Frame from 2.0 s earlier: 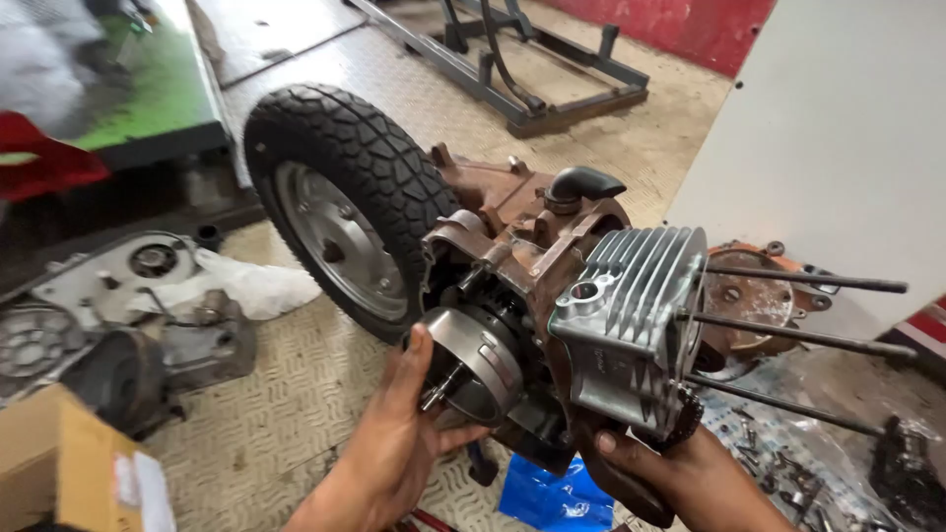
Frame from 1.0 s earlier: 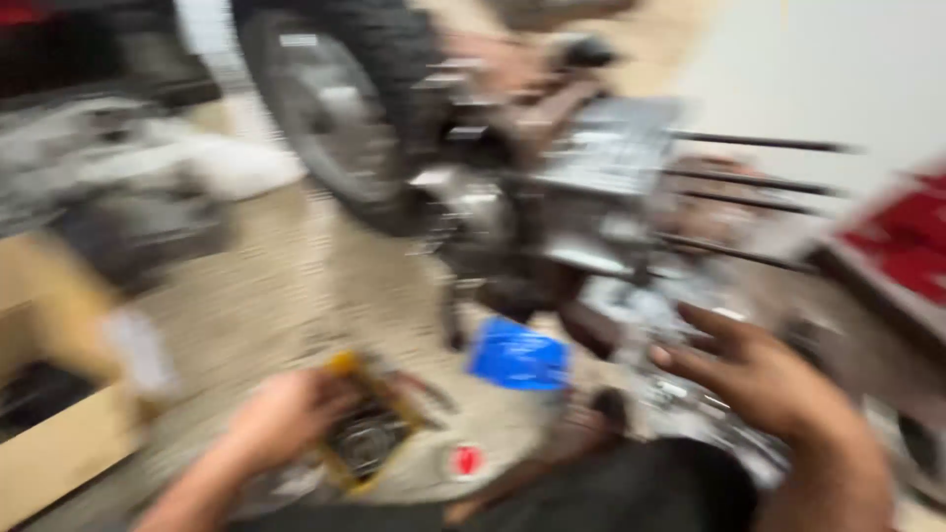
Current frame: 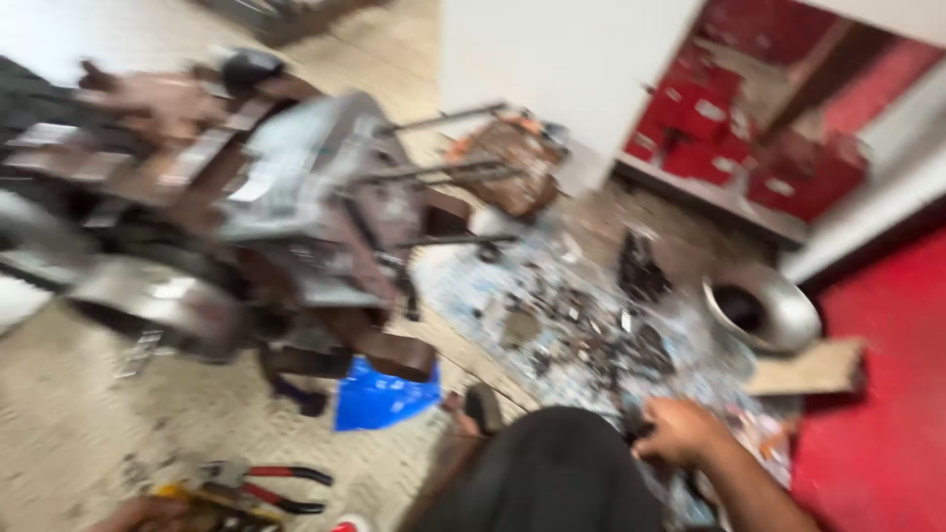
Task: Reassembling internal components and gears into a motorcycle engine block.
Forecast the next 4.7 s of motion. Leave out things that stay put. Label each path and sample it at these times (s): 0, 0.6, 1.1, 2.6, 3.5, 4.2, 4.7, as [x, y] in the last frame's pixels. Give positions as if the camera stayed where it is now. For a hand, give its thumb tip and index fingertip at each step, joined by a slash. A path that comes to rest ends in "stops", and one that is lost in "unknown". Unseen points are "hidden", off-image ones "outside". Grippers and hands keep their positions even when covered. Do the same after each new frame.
steel flywheel rotor with ring gear: [160, 303] [160, 303] [160, 303] hidden [178, 262] stops
small steel gear: [636, 427] [653, 319] [7, 288] [41, 152] [18, 156] [20, 152] [41, 151]
left hand: [172, 525]/[175, 508] [33, 485]/[60, 437] outside/[5, 289] [73, 195]/[66, 146] outside/[42, 169] outside/[34, 157] [9, 166]/[32, 133]
right hand: [635, 450]/[651, 419] [675, 307]/[624, 285] [89, 310]/[109, 272] [102, 213]/[125, 163] [209, 321]/[293, 269] [209, 314]/[285, 263] [212, 310]/[283, 259]

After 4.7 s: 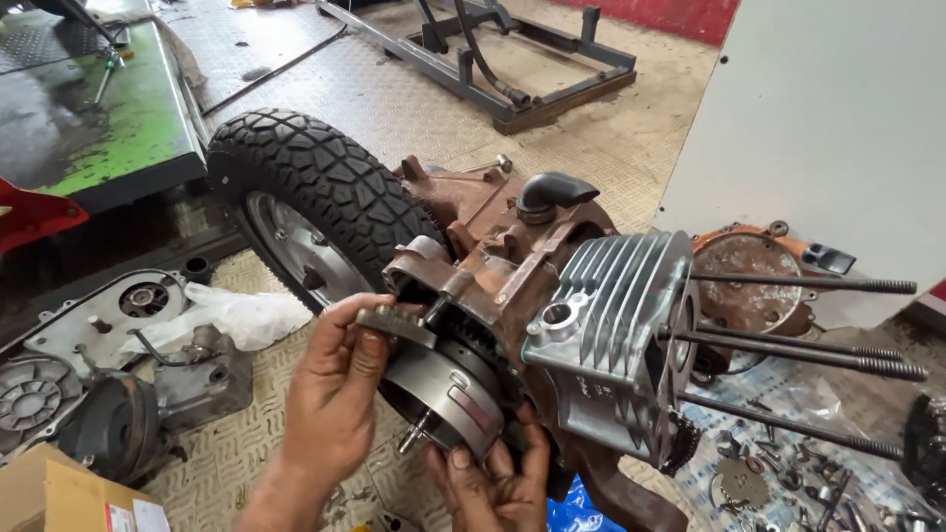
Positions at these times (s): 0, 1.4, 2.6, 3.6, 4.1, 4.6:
small steel gear: [395, 325] [398, 328] [410, 341] stops
left hand: [373, 333]/[389, 305] [381, 347]/[392, 318] [395, 350]/[407, 316] [394, 347]/[408, 313] [387, 346]/[396, 312] [394, 351]/[402, 313]

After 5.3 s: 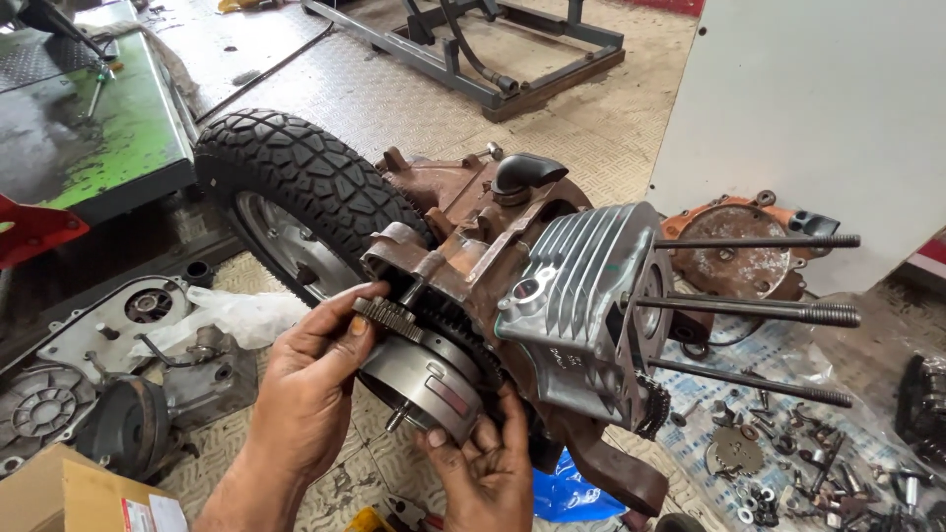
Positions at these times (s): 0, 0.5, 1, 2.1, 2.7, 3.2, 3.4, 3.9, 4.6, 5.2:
steel flywheel rotor with ring gear: [423, 383] [425, 384] [426, 378] [439, 378] [445, 377] [447, 372] [447, 374] [454, 375] stops
small steel gear: [387, 318] [393, 318] [405, 314] [428, 298] [462, 304] [421, 305] [372, 317] [367, 389] [364, 384] [365, 378]
left hand: [364, 326]/[376, 291] [369, 330]/[383, 291] [385, 325]/[381, 281] [448, 310]/[411, 276] [450, 290]/[460, 300] [413, 297]/[428, 304] [344, 303]/[374, 294] [401, 365]/[405, 350] [400, 354]/[407, 362] [403, 353]/[410, 365]
right hand: [434, 429]/[498, 371] [439, 431]/[502, 378] [446, 435]/[504, 381] [459, 426]/[508, 381] [464, 430]/[511, 378] [465, 424]/[515, 372] [464, 424]/[514, 375] [464, 427]/[511, 378] stops

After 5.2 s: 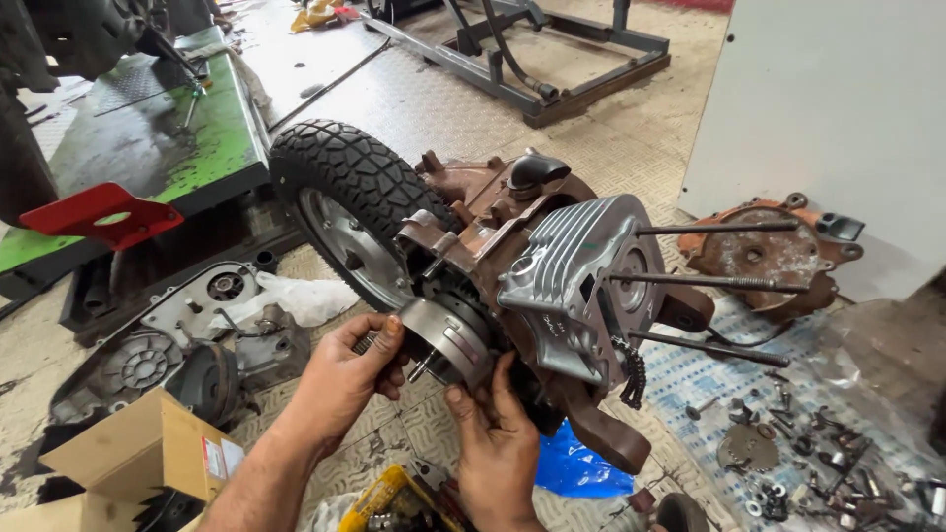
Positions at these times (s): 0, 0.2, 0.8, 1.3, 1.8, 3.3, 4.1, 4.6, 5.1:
steel flywheel rotor with ring gear: [443, 341] [434, 337] [416, 333] [424, 337] [416, 338] stops
small steel gear: [365, 341] [351, 329] hidden hidden hidden hidden [347, 317] [347, 312] [348, 305]
left hand: [395, 321]/[406, 334] [388, 323]/[381, 300] [371, 339]/[384, 181] [385, 351]/[384, 190] [370, 344]/[373, 193] [340, 345]/[383, 192] [365, 351]/[389, 262] [349, 341]/[379, 267] [353, 338]/[385, 262]
right hand: [452, 392]/[497, 352] [449, 390]/[496, 350] [444, 383]/[487, 347] [443, 385]/[473, 349] [443, 386]/[469, 352] [435, 390]/[468, 355] [423, 386]/[481, 338] stops

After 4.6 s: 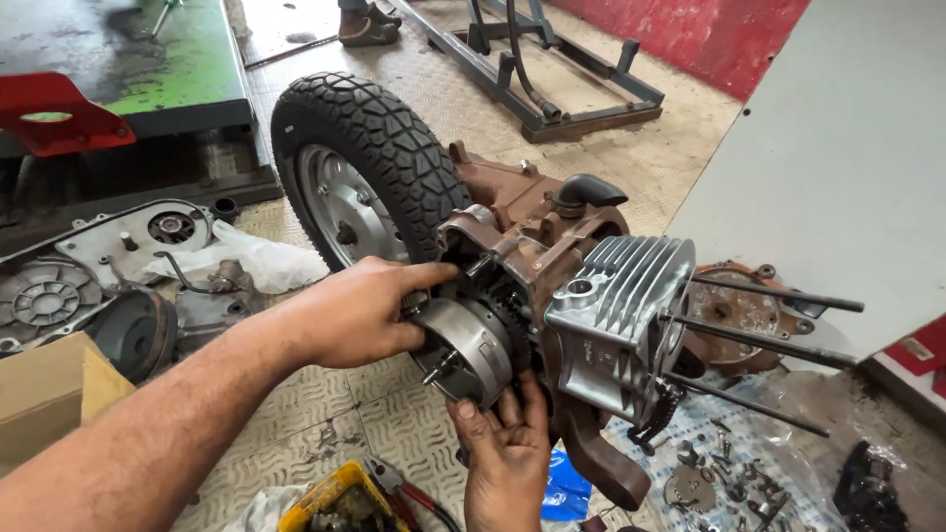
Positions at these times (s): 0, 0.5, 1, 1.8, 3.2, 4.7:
steel flywheel rotor with ring gear: [464, 350] [464, 348] [451, 352] [402, 391] [404, 384] [435, 367]
small steel gear: [414, 303] [416, 295] [397, 303] [346, 340] [331, 355] [369, 327]
left hand: [413, 336]/[456, 262] [419, 333]/[461, 258] [408, 337]/[449, 263] [342, 378]/[396, 302] [365, 391]/[391, 315] [405, 360]/[425, 288]
right hand: [464, 402]/[518, 363] [466, 401]/[515, 363] [451, 408]/[505, 366] [408, 450]/[479, 386] [427, 447]/[499, 383] [454, 424]/[514, 387]

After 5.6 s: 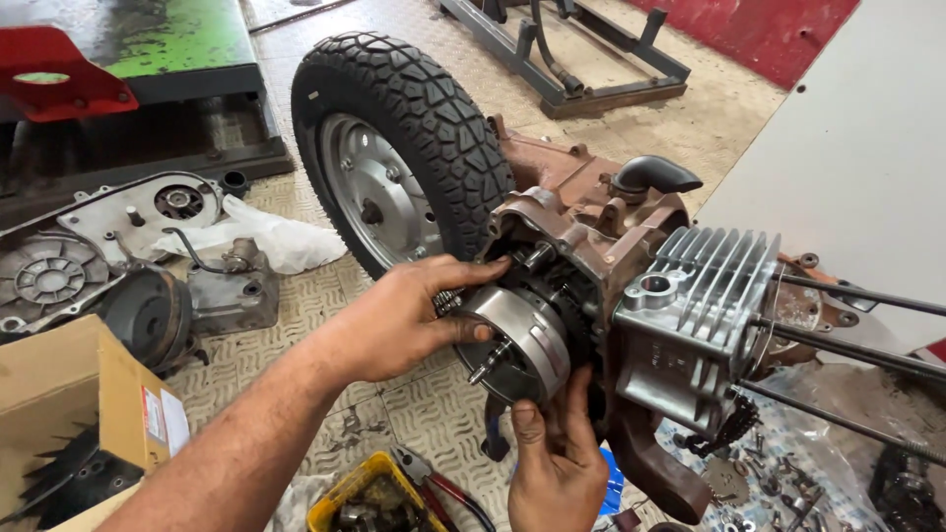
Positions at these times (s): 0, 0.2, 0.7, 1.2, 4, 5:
small steel gear: [446, 303] [445, 307] [451, 304] [411, 320] hidden hidden
left hand: [489, 339]/[507, 264] [486, 342]/[505, 265] [491, 349]/[512, 273] [473, 330]/[444, 306] [446, 386]/[443, 391] [426, 396]/[427, 392]
right hand: [523, 404]/[576, 369] [520, 405]/[579, 373] [529, 407]/[580, 372] [538, 404]/[555, 378] outside/[233, 526] [270, 447]/[307, 445]

